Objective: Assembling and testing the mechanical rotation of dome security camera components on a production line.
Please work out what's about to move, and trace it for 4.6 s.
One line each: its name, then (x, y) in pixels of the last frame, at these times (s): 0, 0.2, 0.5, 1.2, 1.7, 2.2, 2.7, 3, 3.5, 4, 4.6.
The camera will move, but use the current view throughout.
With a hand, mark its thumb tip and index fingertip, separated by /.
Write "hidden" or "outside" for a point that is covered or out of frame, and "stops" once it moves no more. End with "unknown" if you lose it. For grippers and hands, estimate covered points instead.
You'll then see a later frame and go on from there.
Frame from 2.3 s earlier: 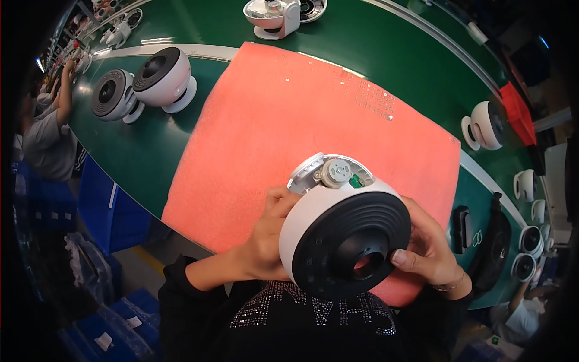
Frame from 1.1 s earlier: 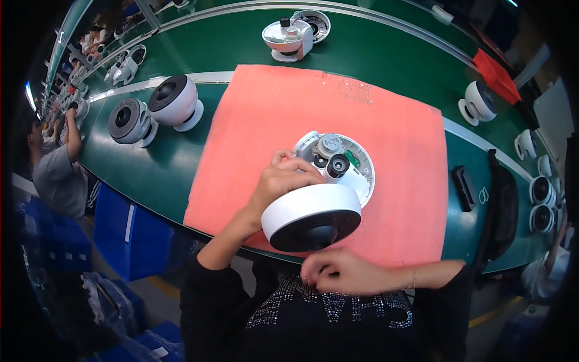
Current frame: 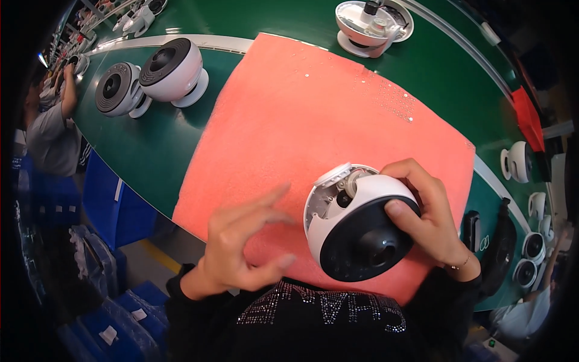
white dome security camera: (360, 224) (360, 223) (360, 218) (358, 215) (350, 212) (349, 206) (396, 173) (497, 24) (406, 16) (394, 31) (410, 38)
white dome security camera: (371, 27) (371, 27) (371, 27) (371, 27) (371, 27) (371, 27) (371, 27) (371, 27) (371, 27) (461, 80) (458, 40)
left hand: (304, 269)/(294, 221) (340, 284)/(309, 225) (328, 258)/(289, 227) (327, 250)/(281, 232) (310, 246)/(277, 227) (308, 233)/(279, 211) (351, 224)/(333, 110) (275, 40)/(319, 14) outside/(356, 8) (376, 30)/(342, 27) (283, 76)/(330, 90)
right hand: (384, 209)/(382, 184) (381, 213)/(385, 185) (377, 176)/(388, 181) (366, 259)/(363, 215) (365, 267)/(339, 248) (370, 201)/(370, 155) (378, 195)/(404, 122) (357, 106)/(427, 16) (373, 38)/(395, 23) (439, 76)/(435, 89) (458, 64)/(451, 51)

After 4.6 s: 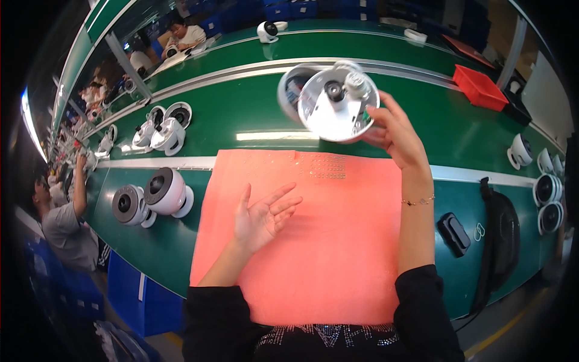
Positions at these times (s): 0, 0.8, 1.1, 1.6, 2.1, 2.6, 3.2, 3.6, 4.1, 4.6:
white dome security camera: (374, 114) (472, 132) stops
white dome security camera: (333, 102) (279, 231) (277, 232) (337, 228) (329, 273) (329, 274) (326, 272) (332, 271) (335, 271) (323, 239)
left hand: (248, 183)/(288, 182) (213, 232)/(248, 203) (216, 240)/(249, 213) (310, 244)/(302, 203) (305, 314)/(295, 275) (305, 296)/(276, 282) (303, 295)/(275, 281) (306, 294)/(277, 281) (309, 289)/(283, 275) (320, 281)/(309, 210)
right hand: (370, 109)/(368, 99) (320, 213)/(324, 169) (257, 286)/(229, 271) (384, 255)/(388, 221) (367, 297)/(362, 261) (355, 260)/(371, 257) (354, 310)/(323, 286) (345, 303)/(335, 259) (352, 282)/(349, 236) (326, 271)/(349, 203)

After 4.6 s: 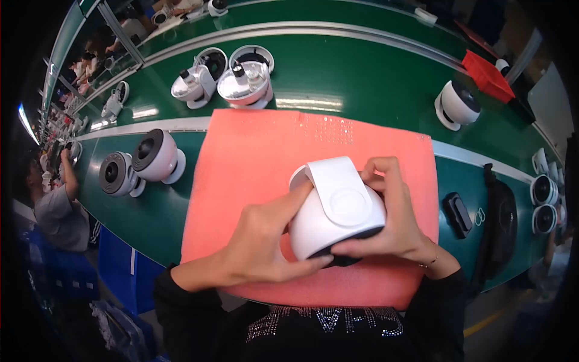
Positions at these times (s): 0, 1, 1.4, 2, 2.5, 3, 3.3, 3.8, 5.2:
white dome security camera: (337, 211) (371, 74) (402, 84) stops
white dome security camera: (244, 83) (244, 83) (260, 69) (244, 119) (287, 258) (278, 255) (257, 246) (233, 237) (183, 217)
left hand: (324, 260)/(315, 177) (288, 73)/(292, 81) (247, 75)/(250, 79) (239, 69)/(256, 73) (340, 211)/(340, 209) (280, 290)/(264, 248) (255, 266)/(235, 241) (232, 259)/(209, 245) (188, 239)/(175, 226)
right hand: (332, 249)/(362, 171) (378, 75)/(371, 82) (322, 103)/(329, 84) (390, 176)/(385, 172) (336, 234)/(331, 212) (327, 250)/(332, 225) (306, 228)/(329, 232) (266, 227)/(292, 210) (197, 223)/(213, 185)

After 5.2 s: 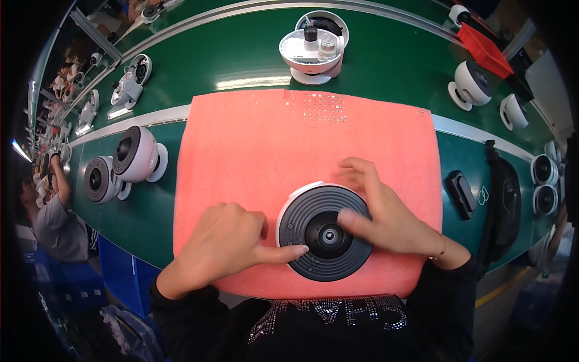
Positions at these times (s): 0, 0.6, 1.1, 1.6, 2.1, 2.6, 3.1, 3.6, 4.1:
white dome security camera: (325, 231) (269, 168) (193, 70) (220, 60) (319, 57) stops
white dome security camera: (312, 52) (312, 52) (312, 52) (314, 52) (254, 28) (235, 187) (220, 211) (289, 196) (291, 218)
left hand: (282, 253)/(251, 241) (252, 209)/(223, 127) (148, 83)/(185, 62) (201, 53)/(215, 63) (160, 119)/(201, 108) (156, 207)/(187, 191) (163, 257)/(174, 222) (238, 207)/(237, 158) (236, 230)/(234, 193)
right hand: (332, 232)/(335, 180) (254, 185)/(280, 100) (196, 114)/(231, 39) (302, 58)/(313, 70) (282, 31)/(287, 27) (266, 120)/(265, 130) (179, 283)/(153, 249) (317, 251)/(299, 207) (307, 217)/(304, 187)

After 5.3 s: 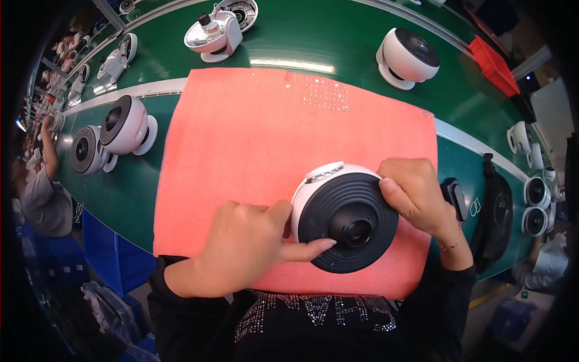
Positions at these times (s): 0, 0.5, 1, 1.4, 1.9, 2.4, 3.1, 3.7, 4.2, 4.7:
white dome security camera: (345, 218) (342, 220) (333, 212) (325, 208) (310, 200) (246, 163) outside (400, 46) (415, 53) (415, 53)
white dome security camera: (214, 34) (214, 34) (214, 34) (214, 34) (214, 34) (214, 34) (273, 29) (297, 30) (268, 29) (252, 138)
left hand: (322, 246)/(276, 232) (319, 259)/(274, 245) (308, 232)/(268, 216) (295, 228)/(259, 214) (281, 212)/(251, 199) (257, 207)/(241, 120) (196, 8)/outside (274, 38)/(276, 40) (201, 16)/(223, 25) (186, 72)/(206, 57)
right hand: (373, 184)/(387, 189) (375, 205)/(387, 195) (364, 174)/(377, 187) (346, 198)/(365, 173) (329, 211)/(329, 143) (260, 185)/(293, 117) (256, 60)/outside (397, 45)/(386, 55) (343, 98)/(331, 63) (348, 207)/(358, 214)

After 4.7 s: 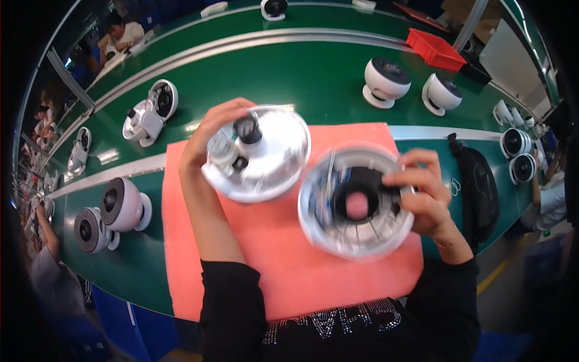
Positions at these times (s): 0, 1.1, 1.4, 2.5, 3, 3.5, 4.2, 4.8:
white dome security camera: (303, 174) (263, 259) (253, 259) (191, 235) (125, 176) (147, 124) (259, 90) (240, 95)
white dome security camera: (145, 122) (145, 122) (145, 122) (145, 122) (145, 122) (145, 122) (177, 112) (169, 123)
left hand: (240, 126)/(252, 114) (241, 290)/(220, 260) (227, 284)/(198, 270) (185, 271)/(191, 218) (122, 205)/(133, 154) (123, 124)/(152, 105) (158, 121)/(164, 125) (129, 119)/(141, 129)
right hand: (386, 203)/(396, 201) (289, 254)/(315, 243) (273, 232)/(305, 240) (194, 253)/(206, 201) (134, 201)/(146, 124) (152, 150)/(159, 91) (260, 87)/(295, 92) (207, 178)/(181, 168)

